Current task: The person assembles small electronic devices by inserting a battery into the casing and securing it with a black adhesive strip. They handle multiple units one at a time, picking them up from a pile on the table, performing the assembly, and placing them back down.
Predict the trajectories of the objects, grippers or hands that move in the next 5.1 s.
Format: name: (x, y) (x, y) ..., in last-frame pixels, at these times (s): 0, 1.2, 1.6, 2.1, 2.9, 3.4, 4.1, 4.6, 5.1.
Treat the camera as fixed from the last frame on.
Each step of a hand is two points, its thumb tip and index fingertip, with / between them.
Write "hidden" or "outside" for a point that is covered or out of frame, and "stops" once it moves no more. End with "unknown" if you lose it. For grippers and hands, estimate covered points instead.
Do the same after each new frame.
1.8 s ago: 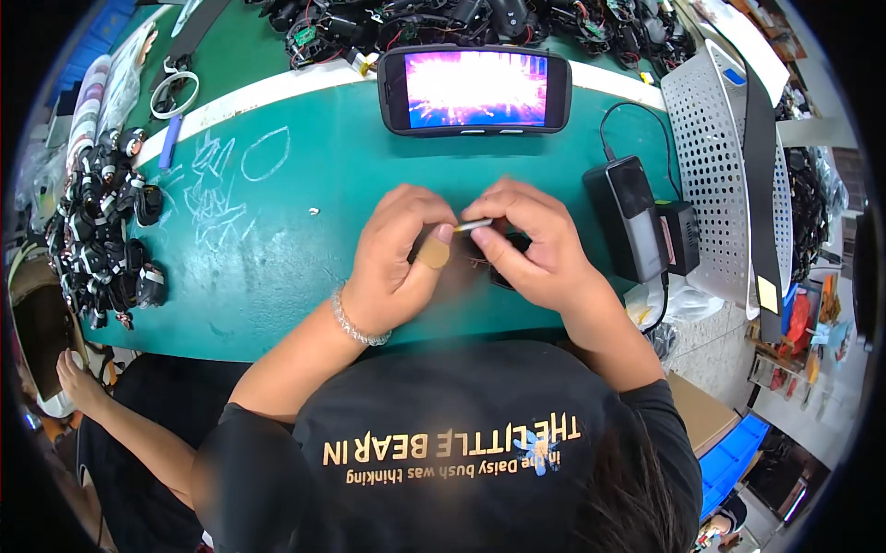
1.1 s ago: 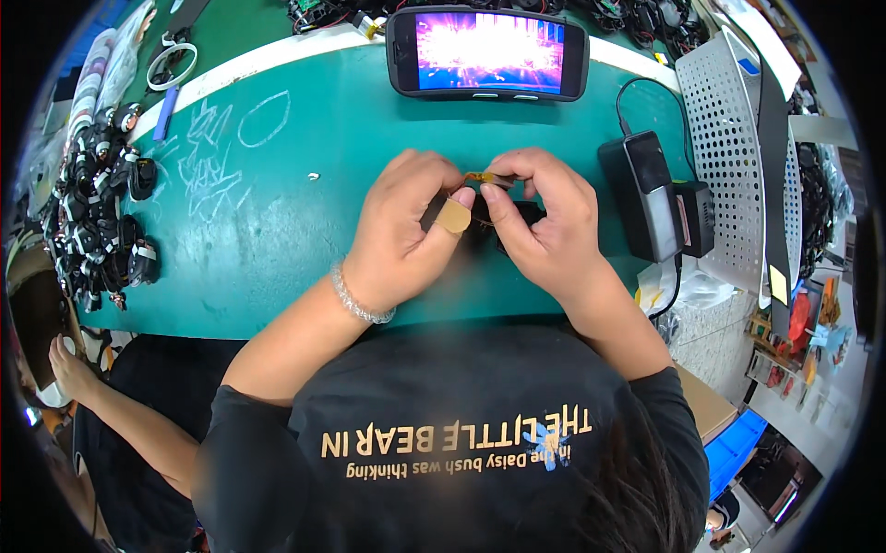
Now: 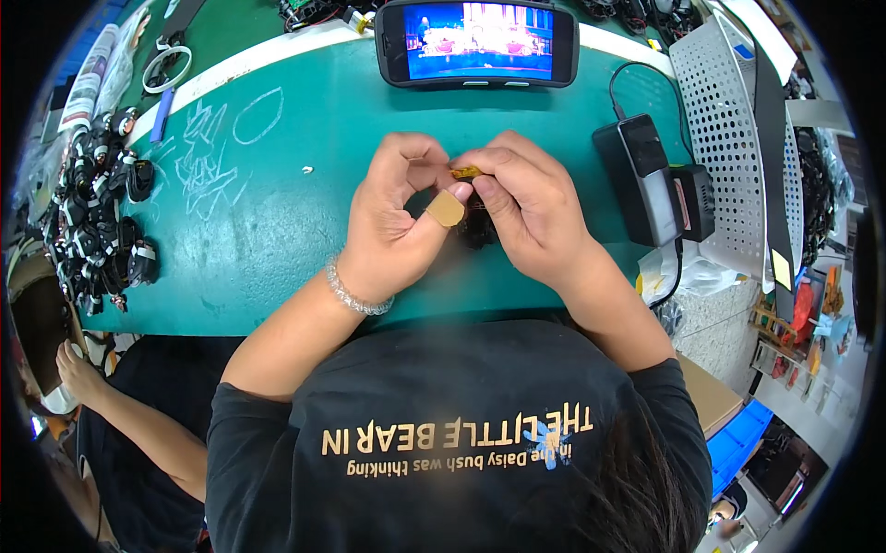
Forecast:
black device casing with wired battery: (471, 212) (471, 212) (470, 204) (475, 206) (475, 200) (466, 186) (469, 196) stops
left hand: (464, 191)/(447, 166) (467, 198)/(450, 189) (459, 188)/(446, 181) (457, 190)/(453, 168) (453, 208)/(460, 155) (452, 187)/(451, 150) (460, 196)/(462, 161) stops
right hand: (472, 180)/(466, 171) (463, 199)/(467, 180) (472, 191)/(465, 171) (475, 188)/(466, 171) (481, 170)/(481, 153) (485, 183)/(490, 169) (491, 187)/(493, 174) (489, 182)/(493, 171) (495, 178)/(501, 167)

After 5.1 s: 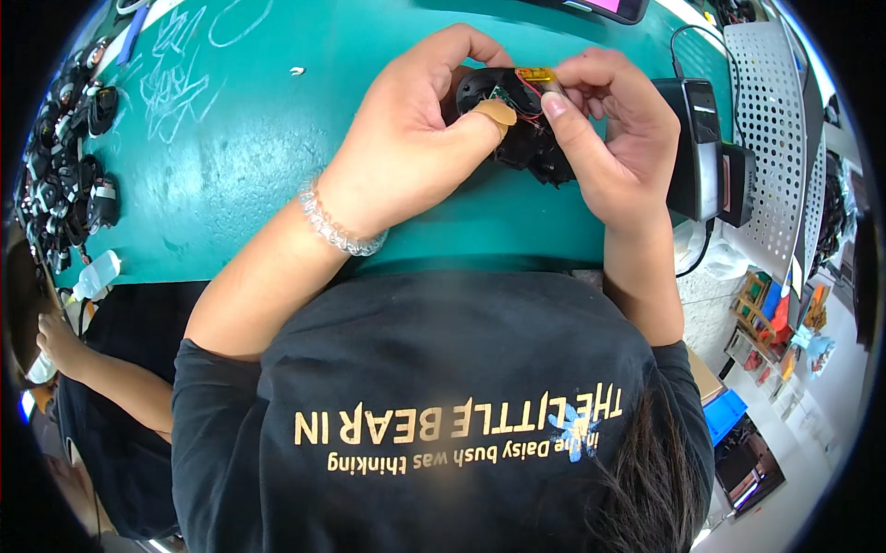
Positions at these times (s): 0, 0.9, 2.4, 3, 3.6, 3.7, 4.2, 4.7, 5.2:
black device casing with wired battery: (515, 118) (508, 120) (503, 117) (521, 97) (524, 109) (522, 108) (521, 109) (514, 119) (527, 101)
left hand: (502, 111)/(507, 73) (507, 117)/(515, 77) (490, 111)/(496, 80) (483, 101)/(503, 55) (474, 121)/(500, 75) (474, 121)/(500, 73) (493, 109)/(493, 57) (487, 120)/(491, 80) (493, 104)/(493, 56)
right hand: (546, 101)/(557, 89) (539, 105)/(549, 99) (525, 95)/(526, 87) (524, 112)/(536, 76) (508, 128)/(530, 87) (507, 126)/(526, 86) (518, 107)/(548, 79) (516, 115)/(535, 96) (540, 104)/(550, 71)

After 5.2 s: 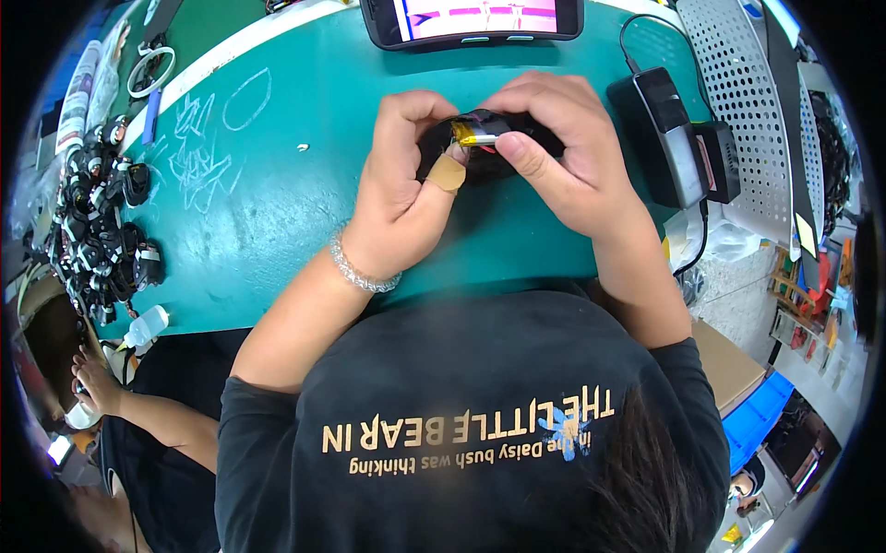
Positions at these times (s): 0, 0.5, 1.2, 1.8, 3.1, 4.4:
black device casing with wired battery: (485, 144) (485, 159) (481, 126) (492, 124) stops
left hand: (460, 152)/(449, 112) (455, 165)/(451, 126) (459, 124)/(444, 95) (455, 124)/(441, 91) (458, 122)/(446, 92) (461, 122)/(440, 90)
right hand: (493, 144)/(499, 112) (492, 162)/(492, 137) (500, 534)/(456, 535) outside outside outside

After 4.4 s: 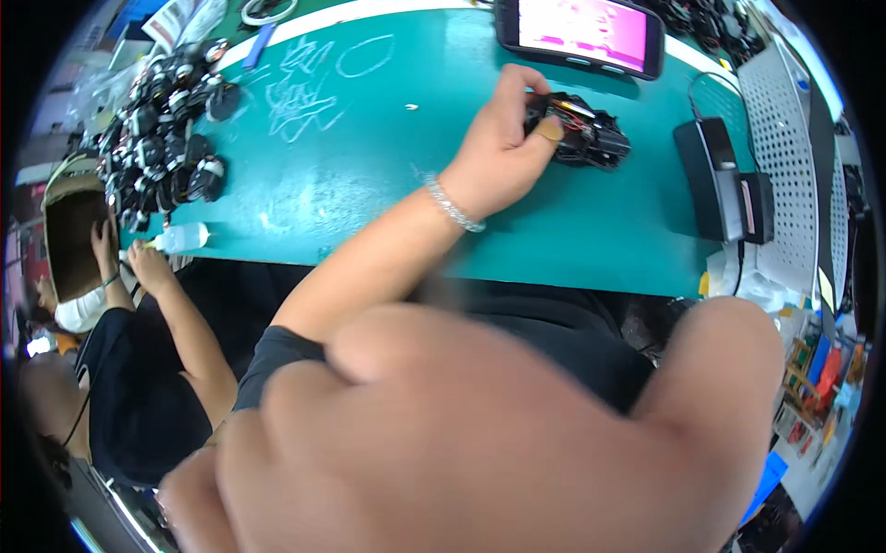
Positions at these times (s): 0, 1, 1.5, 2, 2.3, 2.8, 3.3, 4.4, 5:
right hand: outside/(375, 535) (520, 298)/(507, 281) (515, 294)/(500, 278) (476, 226)/(469, 215) (450, 193)/(449, 184) (453, 186)/(453, 177) (452, 189)/(450, 178) (436, 534)/(328, 458) (589, 120)/(592, 82)

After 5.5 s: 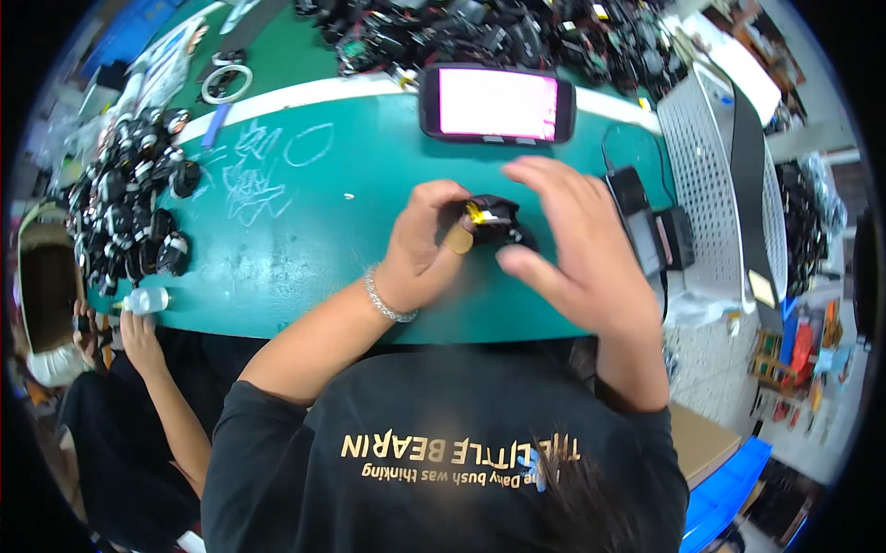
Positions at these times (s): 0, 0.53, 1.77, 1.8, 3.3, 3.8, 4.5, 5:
black device casing with wired battery: (490, 223) (483, 205) (474, 249) (475, 247) hidden hidden hidden hidden
black device casing with green circuit board and wired battery: hidden hidden hidden hidden hidden hidden outside (502, 171)
left hand: (466, 222)/(466, 193) (470, 193)/(460, 167) (464, 255)/(450, 222) (460, 255)/(444, 218) (481, 235)/(480, 212) (503, 242)/(500, 230) (507, 236)/(503, 224) (418, 156)/(486, 154)
right hand: (512, 274)/(523, 189) (624, 533)/(586, 516) (480, 268)/(487, 231) (475, 266)/(484, 226) (656, 222)/(676, 171) (518, 78)/(530, 43) outside (525, 123)/(499, 98)

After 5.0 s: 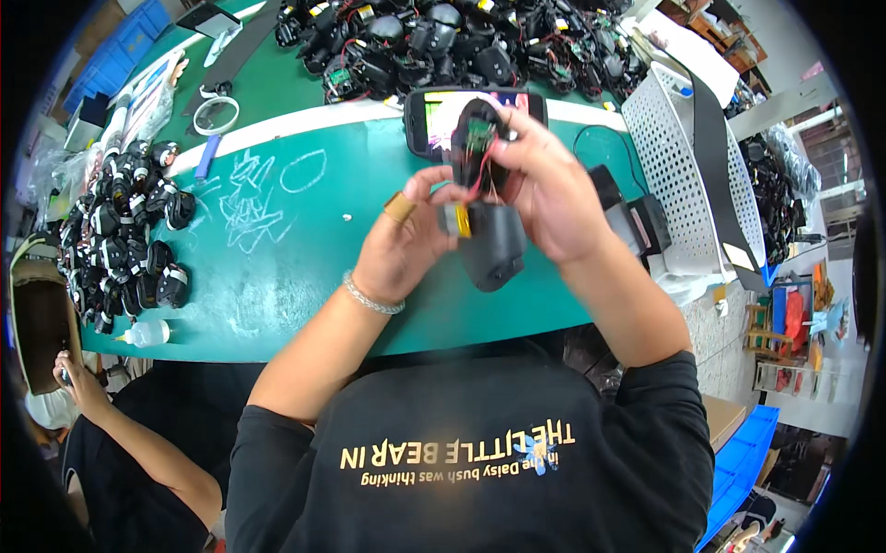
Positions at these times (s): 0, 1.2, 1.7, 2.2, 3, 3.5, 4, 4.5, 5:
black device casing with green circuit board and wired battery: (483, 180) (484, 243) (478, 260) (469, 243) (481, 215) (482, 212) (483, 205) (459, 212) (471, 225)
left hand: (405, 176)/(464, 168) (474, 226)/(482, 221) (462, 213)/(460, 216) (445, 195)/(448, 200) (471, 223)/(460, 211) (480, 230)/(462, 222) (478, 224)/(469, 219) (467, 211)/(462, 194) (477, 229)/(465, 198)
right hand: (499, 135)/(474, 116) (469, 205)/(474, 209) (486, 227)/(485, 221) (494, 213)/(492, 193) (501, 193)/(503, 185) (497, 207)/(502, 175) (493, 207)/(499, 184) (477, 218)/(485, 206) (514, 220)/(507, 201)

